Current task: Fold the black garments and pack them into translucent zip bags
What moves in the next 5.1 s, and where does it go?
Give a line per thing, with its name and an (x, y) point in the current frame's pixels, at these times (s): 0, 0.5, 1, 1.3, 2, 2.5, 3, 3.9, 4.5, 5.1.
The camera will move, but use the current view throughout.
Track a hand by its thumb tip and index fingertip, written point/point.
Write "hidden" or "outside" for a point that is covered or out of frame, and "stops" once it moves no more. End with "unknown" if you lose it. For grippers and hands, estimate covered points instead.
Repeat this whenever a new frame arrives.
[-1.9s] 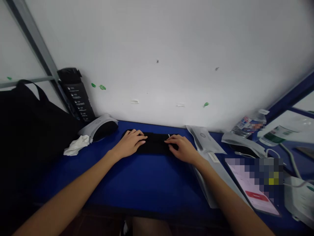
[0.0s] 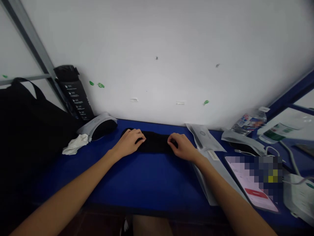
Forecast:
black garment: (155, 142) (153, 143) (152, 142) (150, 142) (158, 143) (157, 144) (153, 142) (155, 142) (160, 148) (161, 150)
left hand: (144, 139)/(146, 141) (144, 138)/(144, 133) (144, 142)/(132, 134) (140, 142)/(135, 134) (156, 156)/(164, 143) (155, 146)/(153, 137) (146, 145)/(139, 133) (147, 148)/(155, 135) (144, 155)/(166, 139) (157, 155)/(166, 142)
right hand: (171, 142)/(169, 143) (173, 145)/(161, 138) (176, 150)/(156, 140) (163, 148)/(153, 143) (169, 145)/(163, 148) (169, 147)/(163, 151) (165, 151)/(156, 149) (159, 154)/(151, 149) (172, 138)/(169, 139) (167, 138)/(160, 133)

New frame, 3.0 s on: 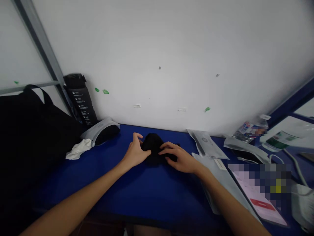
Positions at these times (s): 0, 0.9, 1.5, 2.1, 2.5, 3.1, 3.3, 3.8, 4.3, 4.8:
black garment: (155, 148) (158, 147) (163, 154) (164, 156) (161, 152) (161, 156) (161, 160) (162, 163) (162, 170) (161, 179)
translucent zip bag with white label: (222, 184) (222, 184) (222, 184) (222, 184) (222, 184) (222, 184) (222, 184) (222, 184) (222, 184) (215, 183)
left hand: (149, 151)/(142, 138) (150, 154)/(158, 141) (147, 161)/(169, 145) (159, 161)/(169, 148) (149, 159)/(163, 143) (145, 159)/(165, 147) (157, 170)/(168, 151) (163, 162)/(170, 149) (167, 174)/(178, 167) (170, 181)/(181, 180)
right hand: (168, 158)/(159, 155) (162, 161)/(154, 155) (174, 144)/(172, 146) (169, 144)/(163, 139) (169, 157)/(169, 158) (168, 154)/(171, 157) (167, 150)/(160, 140) (173, 154)/(163, 137) (194, 162)/(184, 155) (190, 157)/(187, 152)

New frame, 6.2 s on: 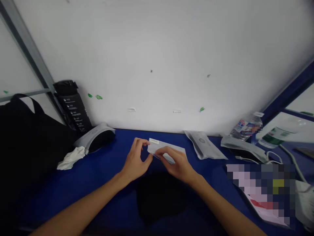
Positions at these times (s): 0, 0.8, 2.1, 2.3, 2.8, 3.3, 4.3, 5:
black garment: (160, 197) (160, 197) (153, 200) (152, 203) (162, 160) (162, 162) (162, 162) (171, 144)
translucent zip bag with white label: (166, 150) (155, 146) (151, 142) (148, 141) (145, 138) (148, 140) (149, 141) (146, 140)
left hand: (150, 154)/(150, 146) (139, 149)/(143, 143) (137, 147)/(146, 141) (135, 146)/(144, 140) (132, 144)/(139, 135) (134, 146)/(141, 138) stops
right hand: (160, 156)/(156, 155) (167, 152)/(162, 145) (153, 226)/(131, 180) (157, 233)/(127, 184) (161, 169)/(158, 153) (177, 167)/(155, 149) (177, 167)/(155, 148) (169, 150)/(172, 141)

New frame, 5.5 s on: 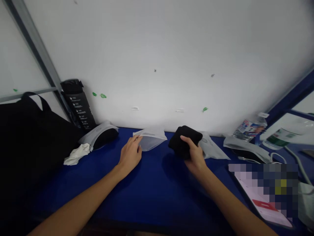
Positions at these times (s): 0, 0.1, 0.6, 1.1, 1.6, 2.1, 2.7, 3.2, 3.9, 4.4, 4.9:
black garment: (184, 142) (188, 139) (152, 165) (147, 177) (152, 169) (153, 157) (151, 153) (149, 149) (148, 145) (154, 147) (151, 147)
translucent zip bag with white label: (151, 138) (152, 140) (156, 143) (155, 140) (154, 138) (153, 139) (153, 139) (149, 137) (145, 138) (151, 140) (149, 140)
left hand: (138, 145)/(144, 136) (140, 147)/(147, 138) (147, 152)/(154, 146) unknown
right hand: (182, 136)/(186, 133) (178, 144)/(189, 132) (161, 168)/(149, 154) (152, 175)/(138, 170) (156, 169)/(145, 158) (161, 159)/(152, 146) (157, 151)/(155, 150) (152, 147)/(147, 141) (149, 147)/(145, 137) (153, 150)/(153, 143) (152, 148)/(150, 138)

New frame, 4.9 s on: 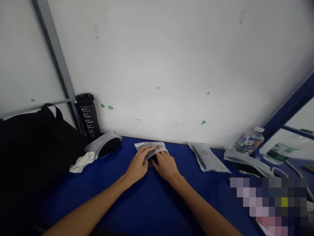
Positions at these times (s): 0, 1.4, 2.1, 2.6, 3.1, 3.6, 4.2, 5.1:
black garment: (154, 157) (155, 155) (156, 155) stops
translucent zip bag with white label: (152, 149) (153, 150) (154, 150) (155, 151) (156, 151) (157, 150) (157, 151) (158, 152)
left hand: (143, 161)/(154, 148) (139, 158)/(147, 147) (142, 160)/(151, 149) (143, 162)/(154, 152) (144, 160)/(152, 152) (149, 156)/(145, 153) (147, 154)/(145, 151) (146, 159)/(146, 152)
right hand: (154, 158)/(153, 148) (163, 152)/(164, 149) (163, 154)/(170, 153) (163, 153)/(171, 156) (166, 152)/(171, 155) (167, 152)/(170, 150) (172, 159)/(167, 157) (159, 164)/(160, 165)

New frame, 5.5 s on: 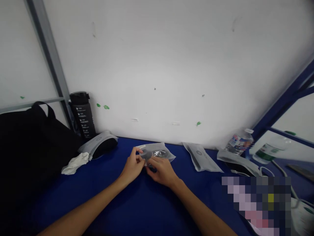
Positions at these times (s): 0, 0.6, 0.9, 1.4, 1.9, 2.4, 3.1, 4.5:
black garment: (156, 155) (154, 153) (153, 150) (154, 161) (153, 165) (157, 164) (189, 151) (195, 147)
translucent zip bag with white label: (156, 153) (154, 151) (153, 150) (154, 161) (153, 164) (156, 162) (191, 153) (195, 147)
translucent zip bag with round logo: (201, 157) (201, 157) (201, 157) (201, 157) (201, 157) (201, 157) (201, 157) (205, 164)
left hand: (145, 159)/(142, 153) (147, 155)/(141, 150) (142, 152)/(134, 149) (140, 159)/(141, 155) (152, 166)/(156, 165) (150, 162)/(155, 160) (147, 160)/(153, 155) (188, 155)/(192, 155)
right hand: (148, 166)/(148, 168) (156, 159)/(157, 164) (170, 156)/(172, 157) (161, 157)/(164, 158) (154, 158)/(152, 149) (154, 177)/(154, 151) (183, 153)/(192, 144) (194, 145)/(201, 143)

